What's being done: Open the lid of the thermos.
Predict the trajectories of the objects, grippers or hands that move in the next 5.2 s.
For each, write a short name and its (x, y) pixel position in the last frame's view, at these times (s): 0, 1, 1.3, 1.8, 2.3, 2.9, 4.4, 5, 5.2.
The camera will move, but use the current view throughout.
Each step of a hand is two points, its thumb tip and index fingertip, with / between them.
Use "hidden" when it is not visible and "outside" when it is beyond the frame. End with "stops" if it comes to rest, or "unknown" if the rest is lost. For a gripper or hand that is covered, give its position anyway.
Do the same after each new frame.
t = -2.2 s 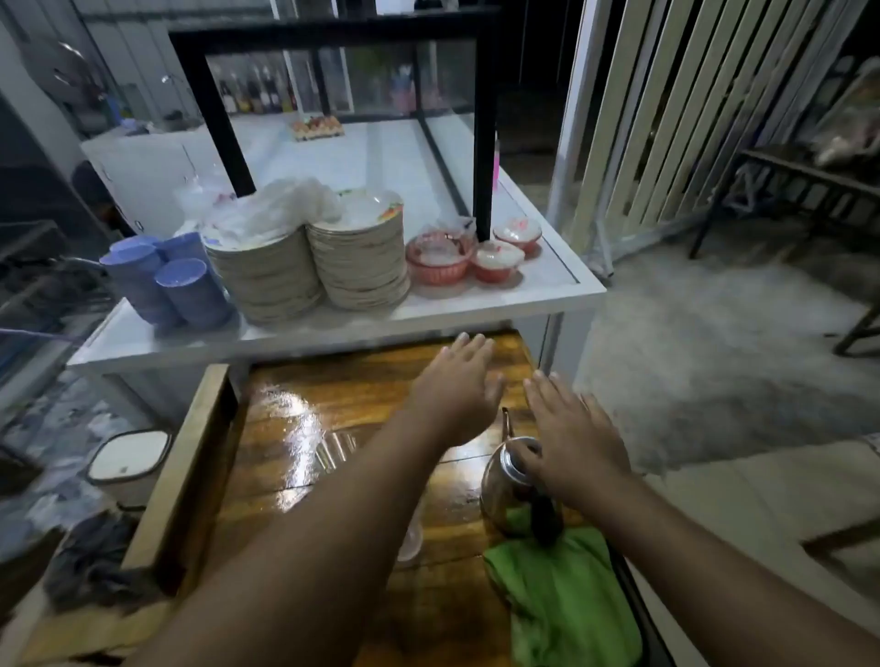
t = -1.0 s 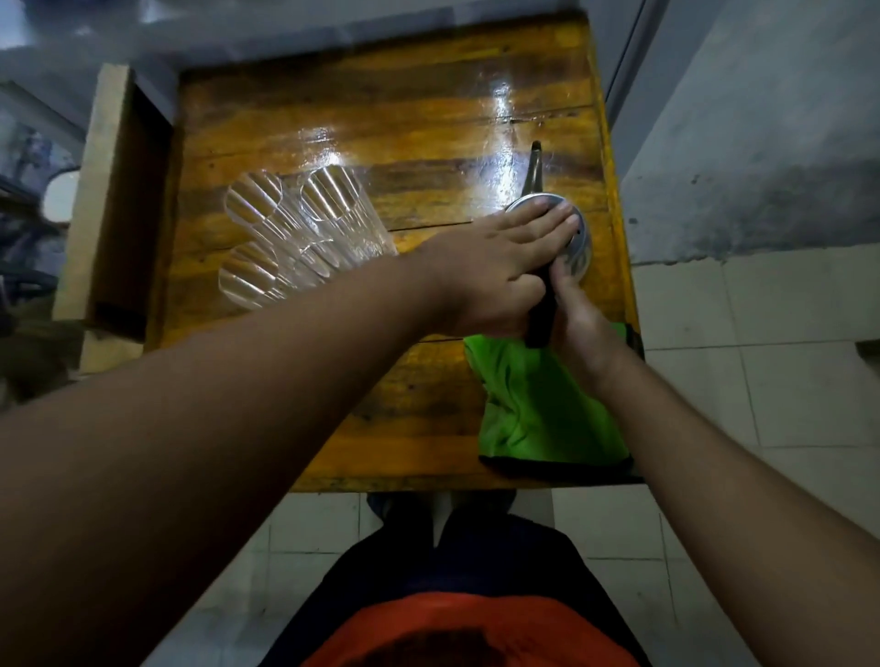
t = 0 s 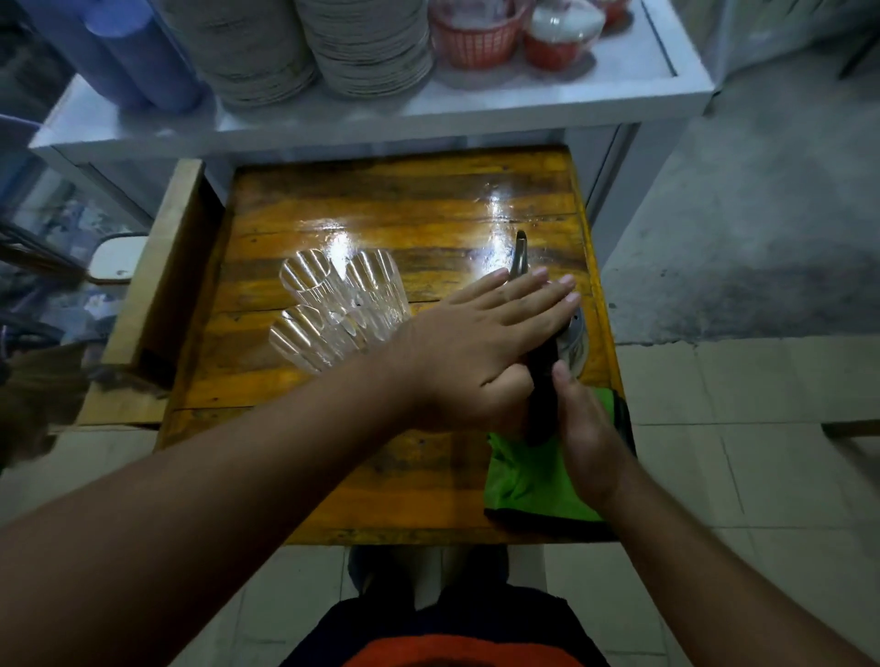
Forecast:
steel thermos with black handle: (550, 351) (346, 449) (342, 449) (337, 451) (342, 444) (342, 448) (336, 453) stops
left hand: (534, 356)/(573, 287) (228, 459)/(281, 370) (214, 444)/(271, 361) (197, 448)/(262, 351) (217, 441)/(263, 335) (214, 461)/(263, 330) (219, 481)/(253, 335) (242, 518)/(267, 364) (235, 516)/(257, 361)
right hand: (555, 360)/(496, 362) (261, 451)/(233, 555) (246, 437)/(220, 548) (227, 436)/(213, 551) (173, 452)/(213, 528) (163, 397)/(208, 509) (158, 418)/(219, 536) (228, 447)/(240, 541) (214, 455)/(239, 539)

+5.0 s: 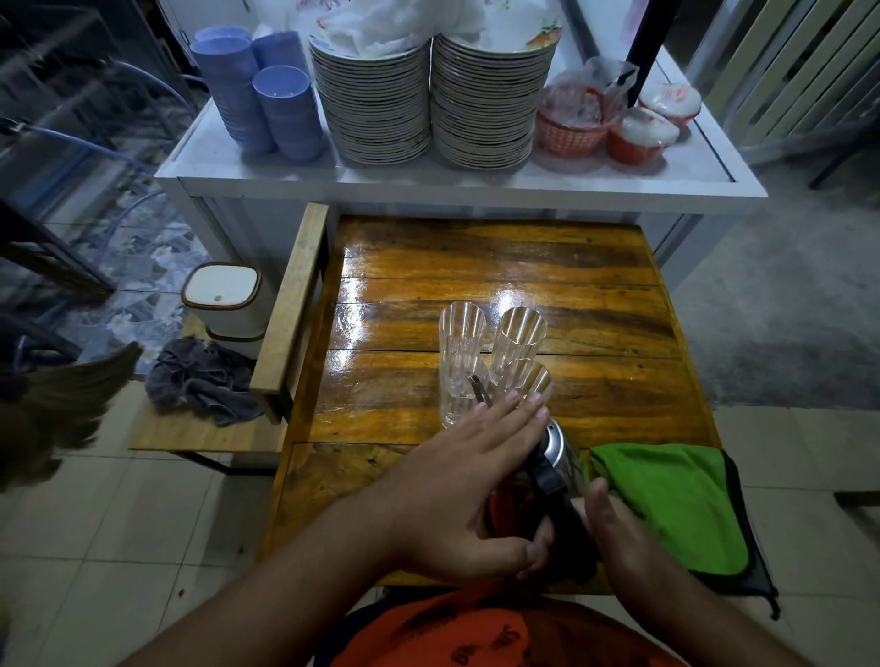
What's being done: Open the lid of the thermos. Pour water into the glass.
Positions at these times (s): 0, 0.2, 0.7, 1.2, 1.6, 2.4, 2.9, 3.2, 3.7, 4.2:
steel thermos with black handle: (533, 488) (535, 490) (538, 448) (520, 432) (516, 424) (525, 397) (526, 383) (531, 383) (532, 384) (535, 391)
left hand: (537, 540)/(547, 401) (542, 537)/(553, 398) (550, 453)/(551, 340) (534, 386)/(534, 299) (508, 357)/(518, 298) (516, 256)/(530, 277) (515, 234)/(524, 267) (522, 236)/(527, 270) (522, 235)/(531, 261) (525, 242)/(533, 268)
right hand: (600, 470)/(526, 562) (603, 476)/(531, 559) (586, 420)/(513, 523) (543, 367)/(503, 455) (526, 342)/(504, 450) (526, 303)/(516, 406) (521, 285)/(513, 382) (522, 282)/(517, 376) (525, 282)/(519, 378) (527, 291)/(522, 386)

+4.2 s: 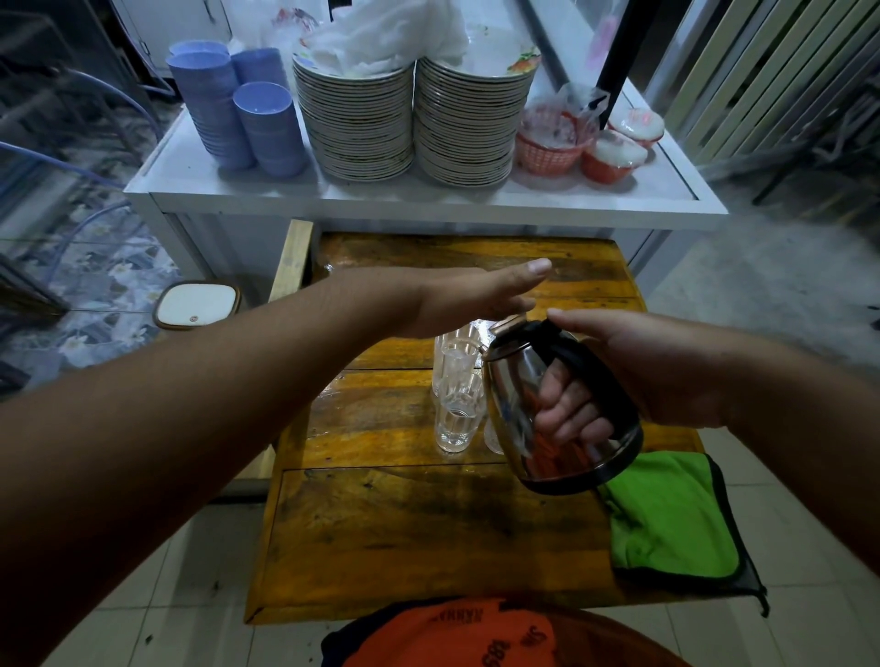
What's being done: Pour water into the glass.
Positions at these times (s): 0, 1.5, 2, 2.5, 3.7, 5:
steel thermos with black handle: (557, 408) (570, 400) (618, 428) (662, 484) (679, 463) (670, 447)
left hand: (539, 262)/(538, 286) (596, 224)/(578, 290) unknown
right hand: (542, 309)/(544, 405) (612, 342)/(588, 449) (671, 380)/(662, 491) (681, 429)/(692, 541) (641, 370)/(680, 469) (628, 360)/(659, 452)

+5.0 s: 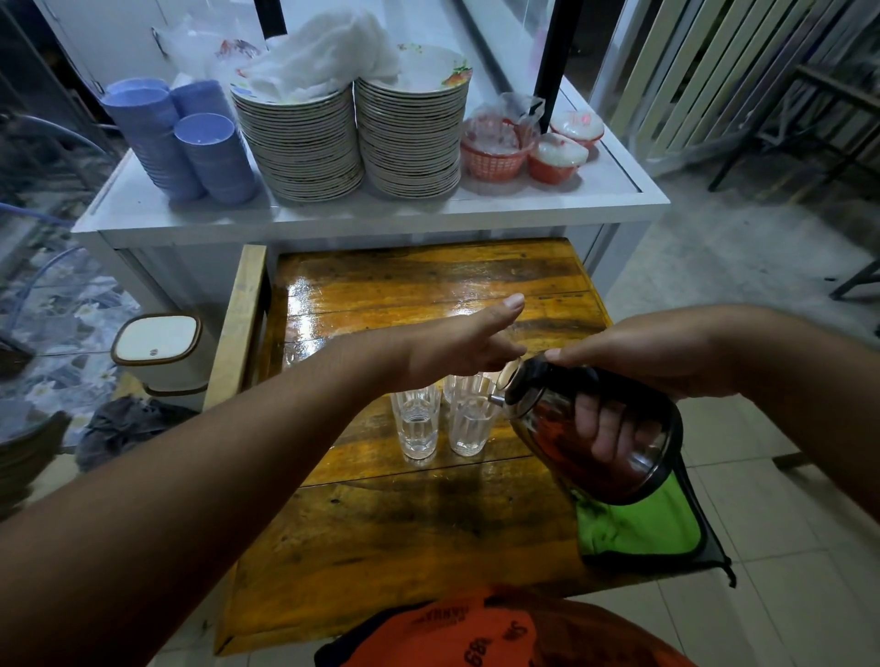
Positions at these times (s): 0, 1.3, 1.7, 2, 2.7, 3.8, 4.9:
steel thermos with black handle: (591, 429) (605, 433) (596, 438) (585, 429) (576, 371) (558, 340) (563, 323)
left hand: (518, 300)/(527, 350) (554, 298)/(554, 352) (579, 293)/(566, 364) (582, 276)/(562, 349) (542, 243)/(529, 302) (476, 230)/(493, 287) (465, 227)/(486, 283)
right hand: (548, 350)/(584, 434) (592, 363)/(618, 449) (615, 382)/(630, 467) (625, 374)/(629, 457) (560, 295)/(583, 367) (507, 265)/(547, 317) (496, 265)/(545, 307)

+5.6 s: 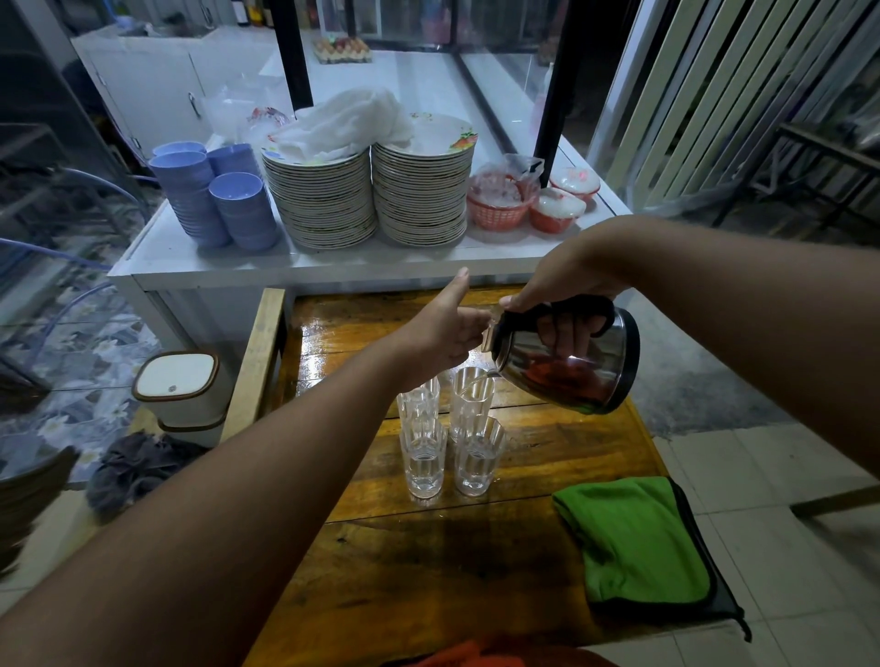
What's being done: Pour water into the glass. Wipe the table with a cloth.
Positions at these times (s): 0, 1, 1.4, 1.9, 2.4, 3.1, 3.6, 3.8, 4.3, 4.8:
steel thermos with black handle: (567, 358) (563, 380) (565, 404) (592, 427) (603, 436) (609, 429) stops
green cloth with dark edging: (639, 546) (639, 546) (639, 546) (639, 546) (639, 546) (637, 543) (615, 533) (608, 557) (604, 574) (586, 592)
left hand: (469, 272)/(492, 320) (483, 282)/(503, 335) (531, 288)/(537, 342) (648, 366)/(623, 362) (660, 420)/(644, 382) (542, 562)/(513, 514) (533, 573)/(500, 520) (530, 572)/(501, 520) (525, 574)/(501, 521) (453, 580)/(414, 531)
right hand: (500, 304)/(548, 342) (523, 320)/(564, 368) (594, 336)/(602, 406) (654, 376)/(620, 440) (661, 405)/(626, 404) (585, 564)/(585, 506) (559, 537)/(553, 497) (557, 573)/(549, 526) (545, 576)/(538, 528) (526, 606)/(528, 547)

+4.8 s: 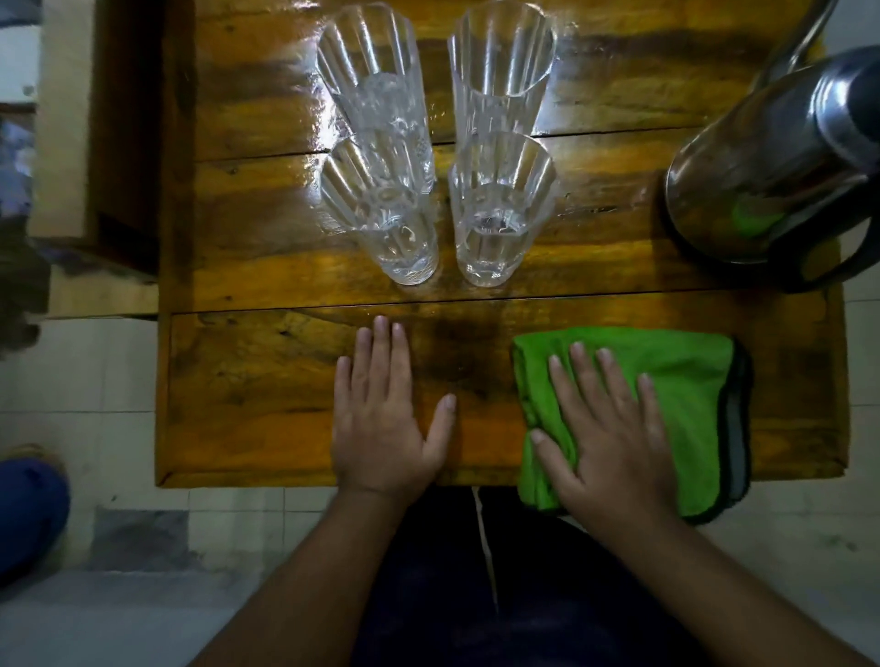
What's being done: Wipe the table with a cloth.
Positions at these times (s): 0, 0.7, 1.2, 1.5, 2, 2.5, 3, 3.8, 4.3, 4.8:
green cloth with dark edging: (630, 419) (595, 379) (550, 396) (525, 391) (500, 394) (469, 409) (446, 406) (430, 403) (443, 410) (467, 395)
left hand: (442, 393)/(389, 329) (445, 393)/(396, 326) (384, 394)/(349, 323) (337, 378)/(295, 316) (337, 377)/(293, 315) (329, 376)/(294, 315) (276, 367)/(232, 302) (279, 367)/(241, 303) stops
right hand: (540, 434)/(559, 361) (500, 370)/(526, 305) (450, 397)/(473, 331) (432, 380)/(444, 326) (397, 395)/(420, 331) (371, 420)/(383, 350) (353, 435)/(355, 362) (350, 420)/(335, 351) (350, 431)/(350, 358) (385, 409)/(376, 340)

